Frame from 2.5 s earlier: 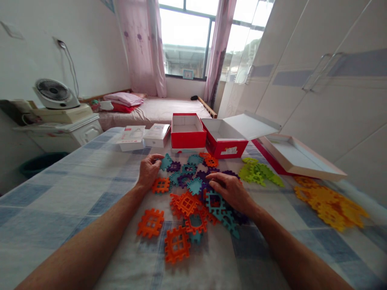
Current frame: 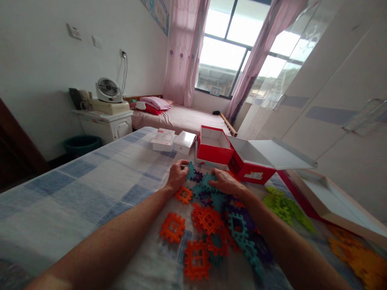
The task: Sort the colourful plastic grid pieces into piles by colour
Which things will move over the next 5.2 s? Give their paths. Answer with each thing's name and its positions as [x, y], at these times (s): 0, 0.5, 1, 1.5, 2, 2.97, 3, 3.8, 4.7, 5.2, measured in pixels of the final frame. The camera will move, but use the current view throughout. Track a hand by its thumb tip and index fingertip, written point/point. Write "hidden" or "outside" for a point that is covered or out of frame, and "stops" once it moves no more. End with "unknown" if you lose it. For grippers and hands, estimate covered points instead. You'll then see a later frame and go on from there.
teal grid piece: [191, 171] [191, 171] [191, 172] [191, 171] [191, 171] [191, 169] [192, 169] [190, 167] [190, 166] [188, 162]
bunch of teal grid pieces: [207, 182] [208, 182] [205, 179] [211, 176] [203, 182] [219, 162] [219, 162] [314, 253] stops
right hand: [211, 182]/[209, 178] [212, 183]/[211, 178] [204, 178]/[202, 176] [214, 175]/[215, 176] [201, 183]/[203, 181] [219, 160]/[220, 159] [219, 160]/[220, 159] [307, 243]/[294, 229] [205, 170]/[207, 169] [193, 203]/[189, 186]

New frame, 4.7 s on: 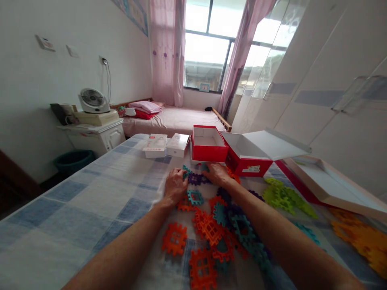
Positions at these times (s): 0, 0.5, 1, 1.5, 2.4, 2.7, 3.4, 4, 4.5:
teal grid piece: [186, 171] [183, 167] [192, 177] [192, 176] [308, 216] [322, 241] hidden hidden hidden
teal square frame piece: [242, 227] [242, 227] [242, 227] [242, 227] [242, 227] [242, 227] [242, 227] [254, 229] [321, 245]
teal grid piece: [259, 255] [259, 255] [259, 255] [259, 255] [259, 255] [259, 255] [271, 246] [262, 228] [325, 252]
teal square frame piece: [195, 197] [193, 198] [200, 173] [196, 175] [308, 218] [322, 243] hidden hidden hidden
left hand: [186, 179]/[187, 174] [181, 173]/[182, 168] [188, 172]/[188, 169] [188, 172]/[187, 169] [195, 175]/[197, 175] stops
right hand: [203, 172]/[204, 171] [192, 210]/[187, 192] [196, 176]/[198, 166] [194, 183]/[194, 173] [301, 223]/[294, 199] [313, 239]/[309, 219] [276, 251]/[266, 245] [269, 235]/[265, 218] [342, 249]/[329, 232]

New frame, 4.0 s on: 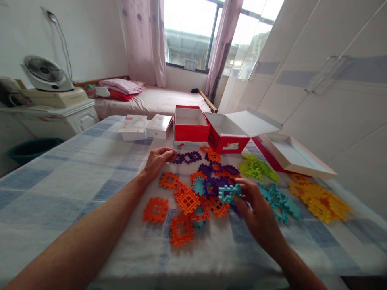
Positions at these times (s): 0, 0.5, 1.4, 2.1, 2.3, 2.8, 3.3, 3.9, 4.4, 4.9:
teal square frame piece: [227, 193] [278, 200] hidden hidden hidden hidden hidden hidden hidden hidden
teal grid piece: [233, 191] [280, 204] hidden hidden hidden hidden hidden hidden hidden hidden
round teal piece: [199, 186] [199, 186] [201, 179] [275, 185] [279, 197] [272, 203] hidden hidden hidden hidden
solid teal square piece: [198, 217] [198, 217] [198, 217] [198, 217] [198, 217] [198, 217] [196, 214] [221, 209] [270, 204] [266, 208]
orange lattice square piece: [188, 201] [188, 201] [188, 201] [188, 201] [188, 201] [188, 201] [184, 182] stops
orange ring piece: [200, 209] [200, 209] [200, 209] [200, 209] [200, 209] [198, 210] [201, 196] stops
left hand: [174, 151]/[175, 152] [174, 153]/[175, 153] [174, 152]/[176, 153] [174, 152]/[175, 153] [174, 152]/[176, 153] [174, 152]/[176, 153] [171, 150]/[173, 152] [163, 148]/[165, 148] stops
right hand: [238, 195]/[236, 183] [292, 200]/[285, 190] [203, 188]/[199, 169] [271, 190]/[274, 176] [273, 199]/[278, 186] [204, 218]/[199, 210] [196, 224]/[199, 213] [227, 221]/[226, 202] [272, 216]/[275, 202] [181, 190]/[177, 174]

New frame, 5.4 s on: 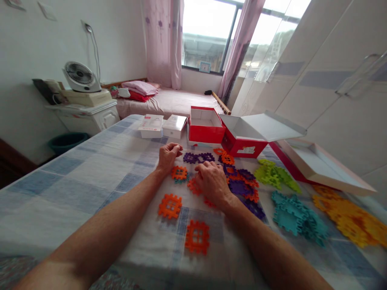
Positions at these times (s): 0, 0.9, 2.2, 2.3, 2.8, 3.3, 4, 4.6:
small teal grid piece: [180, 177] [189, 168] [298, 207] [298, 207] hidden hidden hidden hidden
orange lattice square piece: [196, 183] [196, 183] [196, 183] [211, 185] [190, 201] stops
orange square frame piece: [179, 172] [179, 175] [182, 181] stops
right hand: [198, 174]/[195, 171] [194, 174]/[190, 157] [234, 195]/[234, 181] [220, 193]/[221, 183] [214, 189]/[213, 180] [250, 196]/[246, 188] [243, 171]/[242, 169] [244, 168]/[234, 161]

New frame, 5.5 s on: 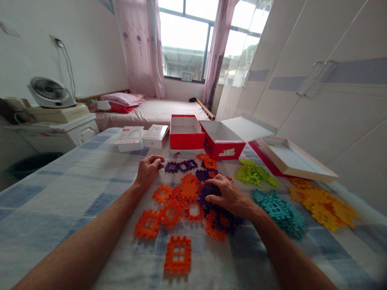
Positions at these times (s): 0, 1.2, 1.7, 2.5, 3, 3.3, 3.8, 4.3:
round orange piece: [189, 189] [190, 190] [197, 202] stops
bunch of purple grid pieces: [210, 193] [211, 191] [226, 173] [218, 179] [232, 176] [232, 183] [238, 170] [227, 177]
solid purple piece: [202, 175] [202, 175] [202, 175] [202, 175] [202, 175] [196, 176] [182, 175] [182, 175]
right hand: [208, 197]/[204, 184] [210, 196]/[207, 182] [220, 170]/[220, 163] [216, 179]/[214, 172] [232, 169]/[230, 171] [228, 177]/[226, 180] [236, 164]/[234, 162] [223, 173]/[224, 169]

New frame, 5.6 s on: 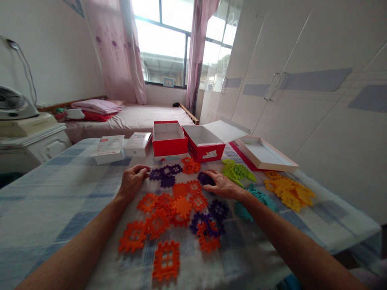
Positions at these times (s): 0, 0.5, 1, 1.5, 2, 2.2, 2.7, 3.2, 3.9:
bunch of purple grid pieces: [206, 179] [204, 177] [207, 173] [211, 175] [214, 177] stops
solid purple piece: [167, 181] [167, 181] [167, 181] [167, 181] [167, 181] [167, 181] [167, 181] [161, 182] [161, 174]
purple frame piece: [173, 170] [173, 170] [173, 170] [173, 170] [173, 170] [173, 170] [168, 170] [160, 170] [160, 169]
right hand: [204, 187]/[202, 172] [204, 183]/[202, 171] [208, 180]/[209, 168] [202, 182]/[198, 172] [196, 188]/[192, 186] [194, 185]/[190, 180] [171, 186]/[171, 169] [163, 190]/[164, 171] [161, 180]/[163, 167]

